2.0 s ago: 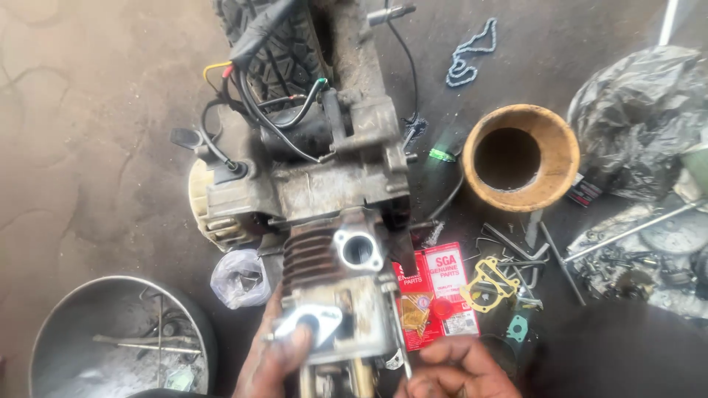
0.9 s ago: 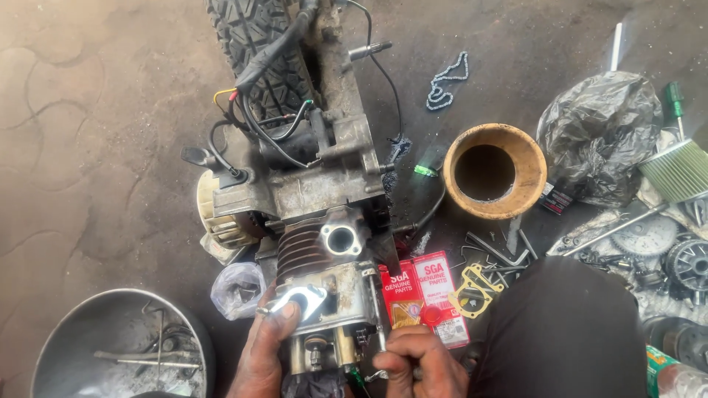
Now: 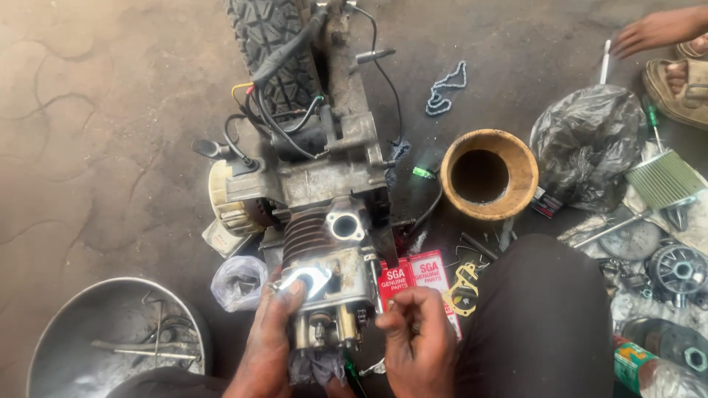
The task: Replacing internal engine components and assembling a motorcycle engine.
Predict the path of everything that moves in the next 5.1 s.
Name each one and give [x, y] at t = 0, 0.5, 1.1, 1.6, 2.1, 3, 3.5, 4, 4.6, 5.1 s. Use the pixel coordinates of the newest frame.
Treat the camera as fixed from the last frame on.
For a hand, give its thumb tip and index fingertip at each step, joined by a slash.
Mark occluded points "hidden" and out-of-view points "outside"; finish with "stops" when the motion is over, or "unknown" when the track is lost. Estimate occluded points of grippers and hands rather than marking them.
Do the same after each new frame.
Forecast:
grey cloth rag: [317, 366] [309, 372] [316, 352] [314, 344] [312, 346] [317, 345] [314, 347] [312, 354] stops
long steel bolt: [377, 287] [367, 255] stops
long steel bolt: hidden [405, 249] [395, 281] [391, 281] [366, 298] [366, 303] [370, 299] [374, 303] [362, 304] [364, 307]
left hand: [291, 285]/[287, 274] [286, 287]/[281, 273] [288, 273]/[298, 265] [288, 267]/[304, 263] [281, 266]/[301, 266] [289, 267]/[308, 262] [281, 272]/[297, 266] [259, 276]/[285, 274] [266, 273]/[288, 269] [272, 283]/[288, 266]
right hand: [379, 310]/[397, 306] [398, 266]/[397, 267] [416, 293]/[418, 278] [407, 303]/[415, 288] [373, 330]/[371, 305] [377, 327]/[369, 331] [374, 325]/[378, 326] [377, 324]/[385, 330] [367, 326]/[359, 348] [370, 334]/[362, 346]

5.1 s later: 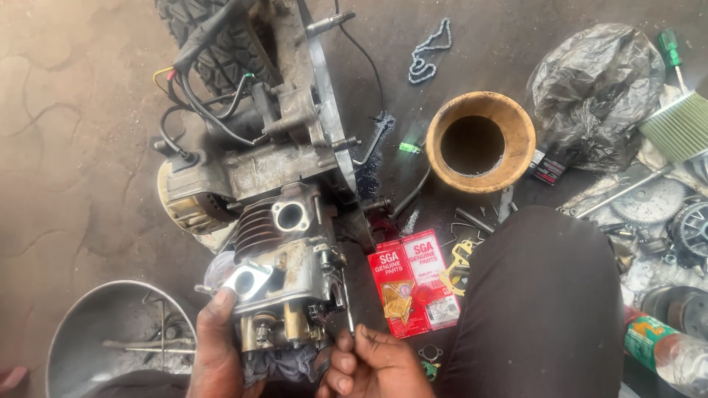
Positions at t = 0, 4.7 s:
long steel bolt: [347, 303] [366, 302]
right hand: [356, 331]/[346, 346] [372, 331]/[395, 298]

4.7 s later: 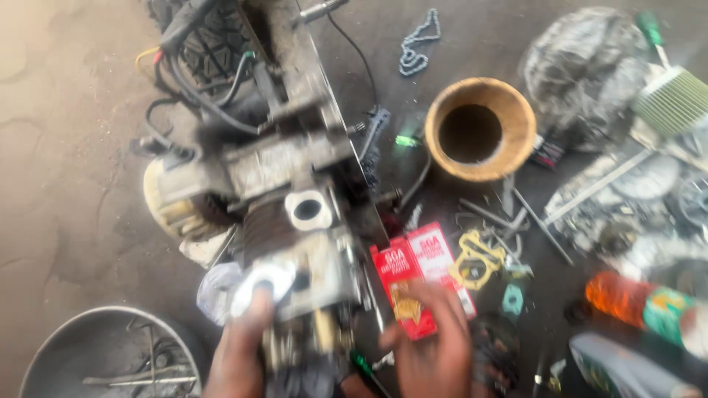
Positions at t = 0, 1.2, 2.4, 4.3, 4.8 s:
long steel bolt: [374, 302] hidden outside hidden hidden
right hand: [383, 332]/[404, 295] outside/[381, 385] outside [593, 190]/[589, 185] [587, 200]/[587, 197]

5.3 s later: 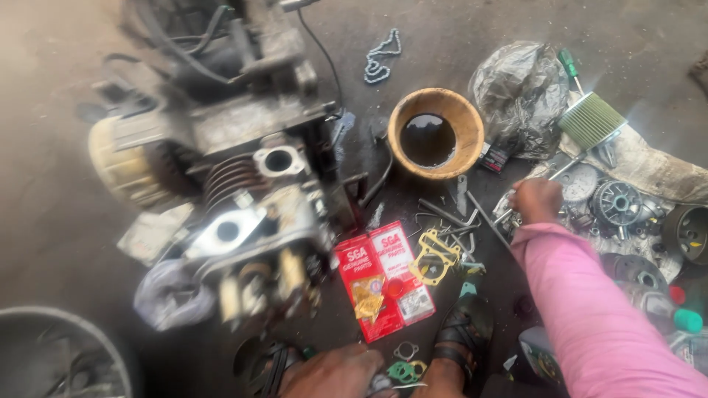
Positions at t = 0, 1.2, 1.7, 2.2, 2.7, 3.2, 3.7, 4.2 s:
grey cloth rag: hidden outside outside outside outside [278, 354] [262, 360] [280, 387]
small steel nut: hidden hidden hidden hidden outside [373, 379] [371, 371] [338, 395]
right hand: [527, 181]/[529, 187] outside outside outside/[342, 368] outside/[307, 386] [376, 390]/[368, 362] [377, 382]/[371, 357] [353, 393]/[348, 380]

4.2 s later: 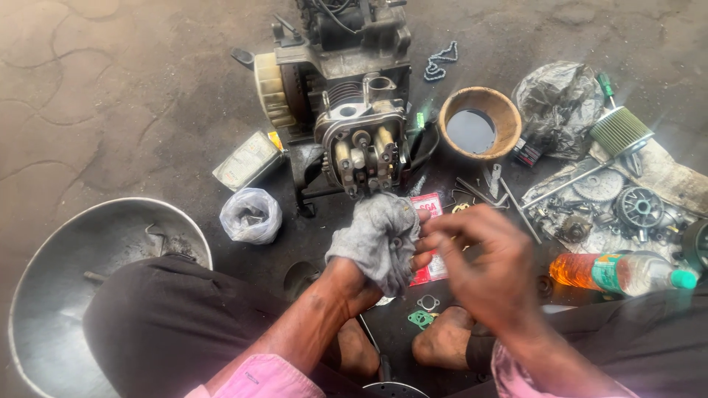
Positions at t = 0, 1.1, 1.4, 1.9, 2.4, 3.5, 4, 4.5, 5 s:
grey cloth rag: [378, 240] [366, 247] [375, 242] [380, 246] [382, 248] [356, 238] [371, 238] [352, 229] [357, 231]
small steel nut: [427, 235] [493, 261] [522, 272] hidden hidden [419, 223] [418, 226] [407, 184] [388, 160]
left hand: [389, 210]/[418, 218] [365, 206]/[423, 207] [369, 202]/[428, 206] [371, 201]/[428, 199] [381, 209]/[438, 211] [397, 227]/[395, 232] [411, 243]/[404, 240] [398, 225]/[391, 227] [386, 227]/[382, 231]
right hand: [439, 233]/[435, 226] [486, 270]/[484, 252] [529, 279]/[531, 257] [495, 253]/[502, 235] [416, 257]/[410, 243] [417, 230]/[417, 222] [421, 232]/[415, 223] [411, 190]/[411, 183] [393, 161]/[397, 154]

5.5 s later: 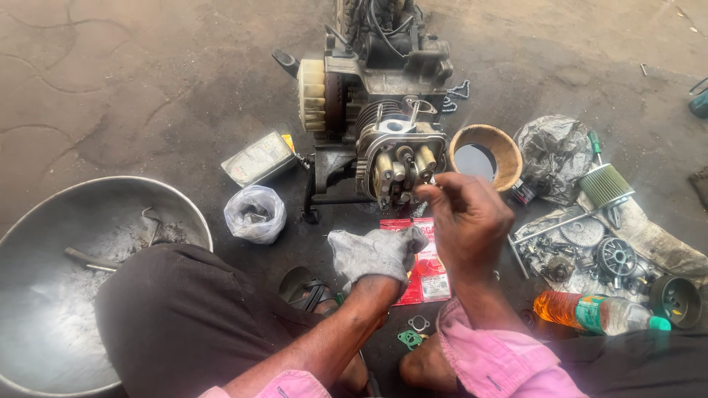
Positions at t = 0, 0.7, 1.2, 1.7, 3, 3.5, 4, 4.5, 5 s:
grey cloth rag: [375, 254] [372, 257] [376, 258] [377, 257] [365, 250] [390, 265] stops
left hand: [362, 249]/[359, 253] [356, 260]/[356, 265] [355, 267]/[357, 273] [425, 235]/[428, 245] [400, 253]/[404, 225] [426, 269]/[419, 271] [434, 267]/[435, 279] [434, 266]/[433, 278] [435, 245]/[442, 233]
right hand: [423, 180]/[436, 175] [427, 181]/[436, 177] [432, 179]/[440, 180] [430, 179]/[441, 189] [417, 183]/[428, 187] [423, 181]/[434, 190] [424, 183]/[433, 190] [423, 185]/[428, 180] [424, 175]/[434, 190]

